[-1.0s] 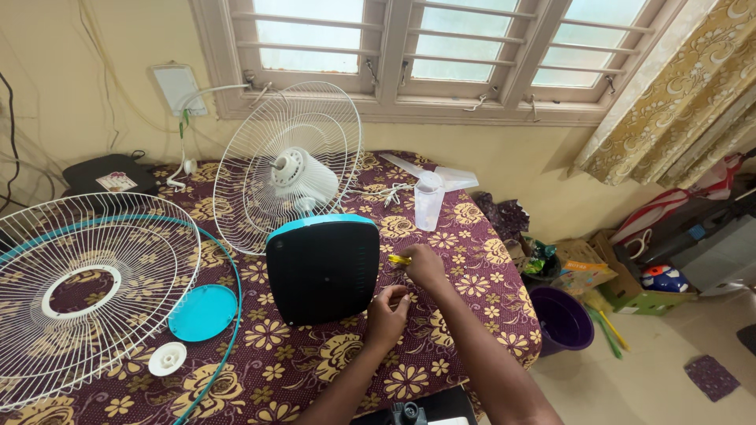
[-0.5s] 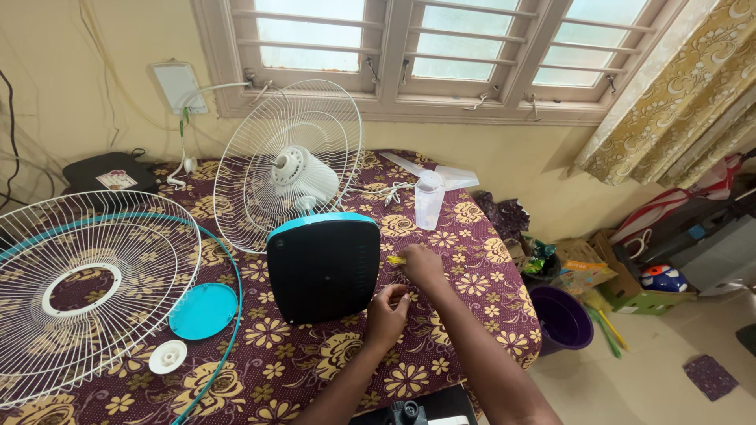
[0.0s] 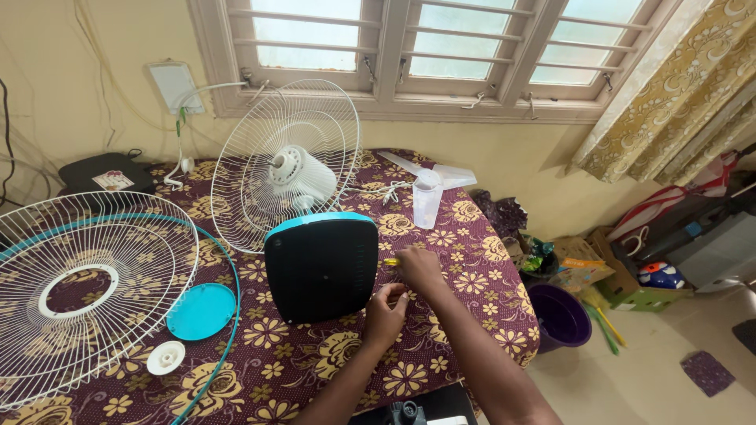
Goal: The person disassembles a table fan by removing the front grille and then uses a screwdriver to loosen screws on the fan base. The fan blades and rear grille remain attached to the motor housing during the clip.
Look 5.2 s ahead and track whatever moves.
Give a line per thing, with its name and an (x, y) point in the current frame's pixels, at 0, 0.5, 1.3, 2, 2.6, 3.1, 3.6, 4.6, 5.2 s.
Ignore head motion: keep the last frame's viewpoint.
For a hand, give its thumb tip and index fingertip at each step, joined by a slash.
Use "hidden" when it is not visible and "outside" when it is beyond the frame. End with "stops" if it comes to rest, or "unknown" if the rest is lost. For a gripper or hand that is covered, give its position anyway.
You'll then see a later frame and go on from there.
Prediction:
yellow screwdriver: (393, 262) (399, 254) (402, 250) (403, 255) (407, 245) (416, 236) (393, 247) (297, 276) (305, 277)
left hand: (405, 293)/(404, 286) (406, 294)/(405, 287) (406, 294)/(405, 286) (406, 295)/(405, 287) (406, 294)/(403, 287) (405, 295)/(401, 286) (370, 301)/(367, 285) (274, 256)/(249, 236) (293, 263)/(267, 240)
right hand: (403, 261)/(403, 264) (401, 256)/(402, 257) (401, 255)/(397, 250) (394, 269)/(406, 267) (404, 258)/(404, 239) (403, 236)/(409, 242) (388, 250)/(387, 250) (297, 291)/(306, 276) (303, 291)/(314, 280)

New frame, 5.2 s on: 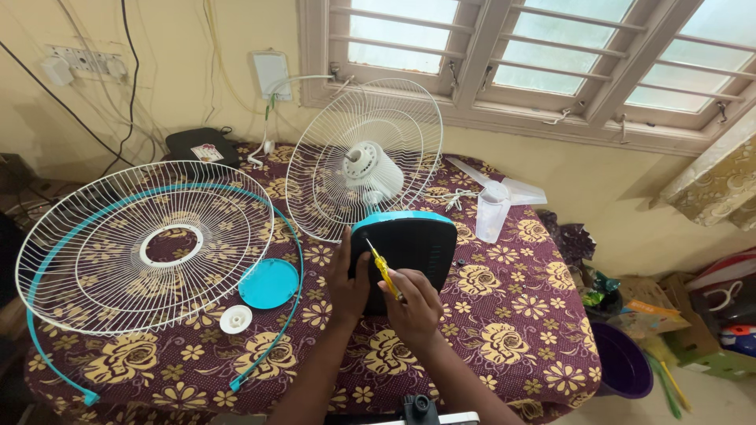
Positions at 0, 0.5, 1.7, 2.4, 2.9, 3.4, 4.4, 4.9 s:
yellow screwdriver: (383, 268) (393, 268) (399, 265) stops
left hand: (367, 252)/(347, 227) (381, 255)/(361, 229) (385, 241)/(381, 230) stops
right hand: (379, 281)/(391, 271) (388, 280)/(401, 272) (394, 276)/(400, 264) (389, 283)/(398, 264) (397, 274)/(404, 260) stops

